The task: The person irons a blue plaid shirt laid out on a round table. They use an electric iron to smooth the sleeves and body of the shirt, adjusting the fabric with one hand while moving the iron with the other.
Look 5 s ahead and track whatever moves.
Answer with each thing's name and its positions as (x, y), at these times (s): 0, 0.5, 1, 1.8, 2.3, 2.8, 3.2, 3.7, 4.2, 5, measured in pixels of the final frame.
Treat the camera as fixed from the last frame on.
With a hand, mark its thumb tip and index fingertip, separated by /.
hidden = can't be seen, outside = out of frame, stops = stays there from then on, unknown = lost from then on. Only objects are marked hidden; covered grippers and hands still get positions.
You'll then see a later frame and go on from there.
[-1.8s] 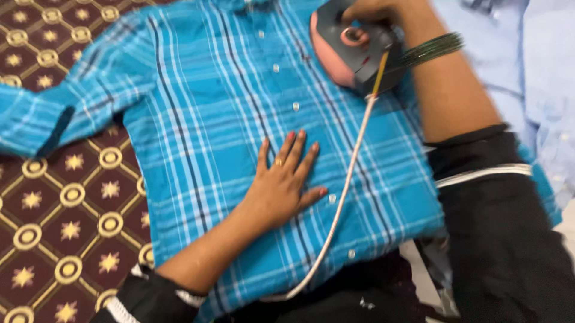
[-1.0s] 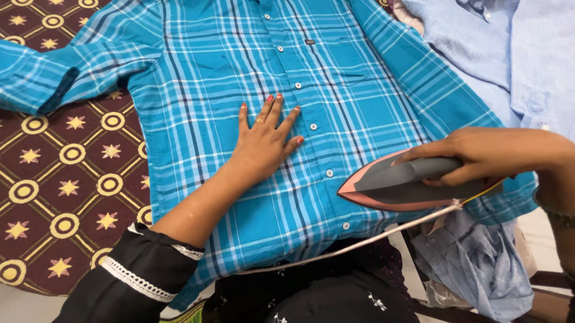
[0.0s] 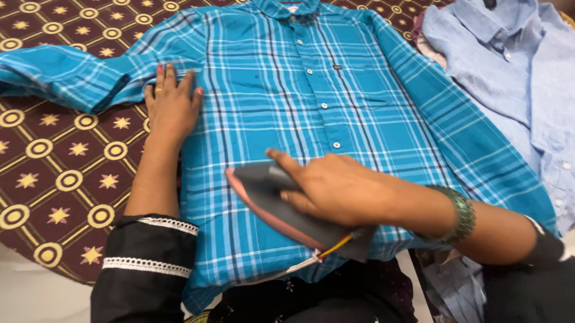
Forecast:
grey and pink electric iron: (292, 206) (255, 74) (233, 32) (295, 193) (389, 122) (455, 162) (456, 168) (457, 168) (459, 162) (455, 161)
blue plaid shirt: (310, 130) (279, 140) (266, 137) (304, 135) (303, 131) (332, 131) (368, 159) (352, 146) (343, 135) (344, 137)
left hand: (198, 89)/(187, 70) (157, 76)/(160, 65) (143, 71)/(144, 61) (84, 72)/(7, 52) (43, 63)/(15, 49) outside outside (363, 132)/(356, 105) (202, 86)/(209, 66) (341, 206)/(318, 185)
right hand: (285, 198)/(273, 148) (245, 56)/(248, 45) (223, 4)/outside (278, 180)/(280, 155) (386, 105)/(400, 39) (446, 135)/(450, 104) (450, 140)/(449, 110) (453, 139)/(452, 110) (452, 133)/(451, 105) (450, 134)/(449, 105)

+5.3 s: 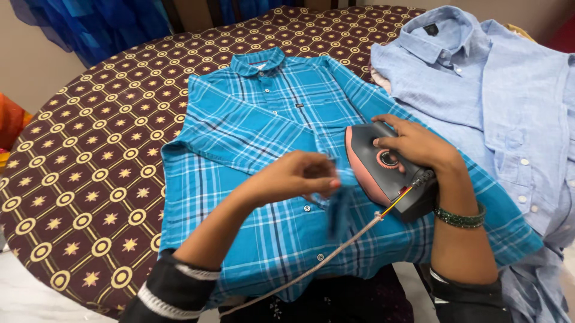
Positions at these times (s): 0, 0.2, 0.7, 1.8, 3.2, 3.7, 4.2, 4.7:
grey and pink electric iron: (388, 169) (390, 167) (433, 153) (230, 138) (245, 153) (242, 118) (280, 142) (287, 138)
left hand: (332, 189)/(329, 187) (328, 191)/(345, 181) (177, 155)/(179, 125) (167, 144)/(173, 135) (203, 145)/(196, 128) stops
right hand: (374, 145)/(372, 121) (375, 146)/(372, 123) (428, 138)/(426, 104) (205, 119)/(202, 102) (227, 129)/(224, 112) (226, 92)/(226, 76) (259, 119)/(257, 104) (270, 114)/(266, 98)

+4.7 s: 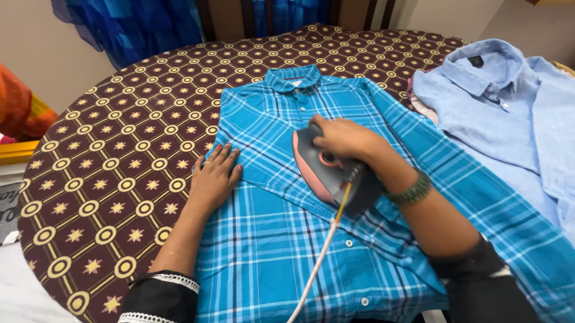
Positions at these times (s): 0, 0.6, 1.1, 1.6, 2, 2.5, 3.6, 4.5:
grey and pink electric iron: (332, 169) (384, 200) (412, 219) (405, 208) (426, 227) (455, 248) (377, 142) (373, 132)
left hand: (240, 167)/(236, 149) (242, 167)/(238, 148) (241, 168)/(237, 149) (280, 144)/(267, 125) (278, 144)/(266, 126) (257, 137)/(243, 124) (252, 137)/(236, 126) (244, 136)/(231, 125)
right hand: (318, 144)/(313, 126) (369, 172)/(364, 152) (394, 192)/(385, 166) (390, 181)/(380, 158) (403, 203)/(392, 177) (432, 223)/(424, 191) (364, 119)/(363, 101) (362, 104)/(356, 80)

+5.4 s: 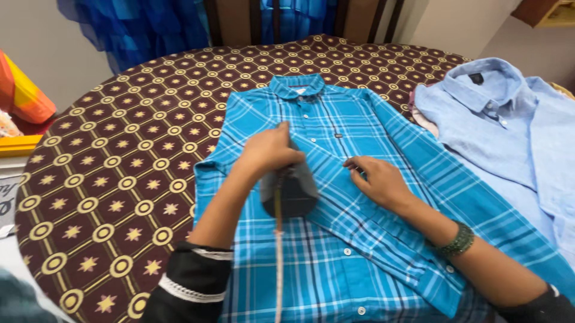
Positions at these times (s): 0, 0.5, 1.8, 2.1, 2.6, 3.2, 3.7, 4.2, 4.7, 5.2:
grey and pink electric iron: (287, 179) (240, 154) (226, 138) (229, 140) (234, 121) (236, 119) (254, 142) (266, 129) (264, 111) (243, 127)
left hand: (302, 158)/(283, 135) (248, 143)/(238, 126) (219, 124)/(222, 95) (221, 123)/(223, 98) (229, 111)/(223, 85) (228, 103)/(232, 83) (257, 122)/(256, 107) (265, 103)/(261, 99) (262, 92)/(256, 87) (248, 111)/(237, 102)
right hand: (350, 171)/(345, 165) (352, 179)/(347, 170) (356, 184)/(348, 173) (357, 185)/(348, 173) (357, 182)/(349, 172) (359, 181)/(350, 172) (359, 183)/(350, 173) stops

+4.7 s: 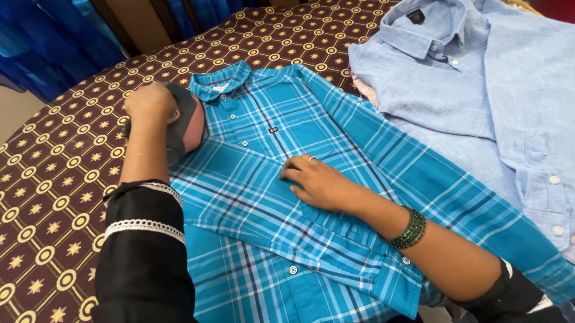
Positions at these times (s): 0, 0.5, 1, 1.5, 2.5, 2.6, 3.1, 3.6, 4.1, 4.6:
grey and pink electric iron: (180, 121) (152, 151) (152, 185) (152, 192) outside outside outside outside (120, 306) (146, 200)
left hand: (167, 101)/(160, 96) (148, 133)/(135, 124) (155, 168)/(134, 149) (161, 176)/(153, 164) outside outside outside/(166, 300) outside (116, 293)/(99, 301) (145, 162)/(137, 176)
right hand: (291, 190)/(281, 177) (291, 193)/(280, 179) (288, 195)/(278, 180) (276, 216)/(261, 190) (276, 219)/(262, 193) (277, 219)/(263, 193) (277, 218)/(263, 192) (276, 220)/(261, 194) (275, 214)/(260, 189) (276, 216)/(261, 189)

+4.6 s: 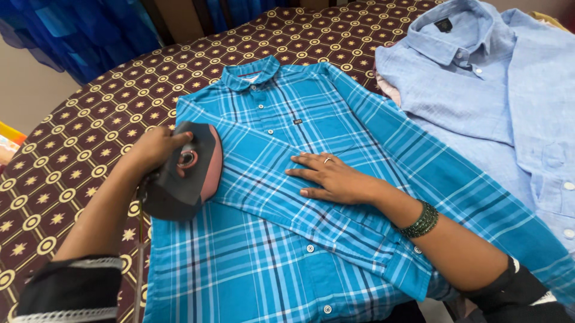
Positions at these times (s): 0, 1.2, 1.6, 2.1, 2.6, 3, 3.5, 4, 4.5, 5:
grey and pink electric iron: (185, 170) (194, 157) (193, 158) (191, 161) (190, 161) (188, 158) (190, 163) (184, 159) (146, 143) (90, 139)
blue plaid shirt: (287, 197) (298, 196) (294, 207) (285, 220) (285, 214) (294, 200) (294, 198) (278, 203) (271, 210) (277, 196)
left hand: (190, 136)/(180, 149) (194, 123)/(192, 134) (194, 123)/(193, 134) (193, 126)/(192, 138) (190, 127)/(190, 140) (190, 124)/(191, 134) (191, 124)/(192, 133) (188, 121)/(186, 136) (132, 104)/(141, 121) (63, 97)/(84, 107)
right hand: (302, 195)/(288, 172) (528, 215)/(536, 207) (508, 163)/(520, 151) (240, 240)/(227, 230) (195, 248)/(194, 233) (281, 126)/(275, 122) (299, 103)/(299, 98) (259, 204)/(284, 190) (203, 315)/(197, 283) (268, 129)/(259, 121)

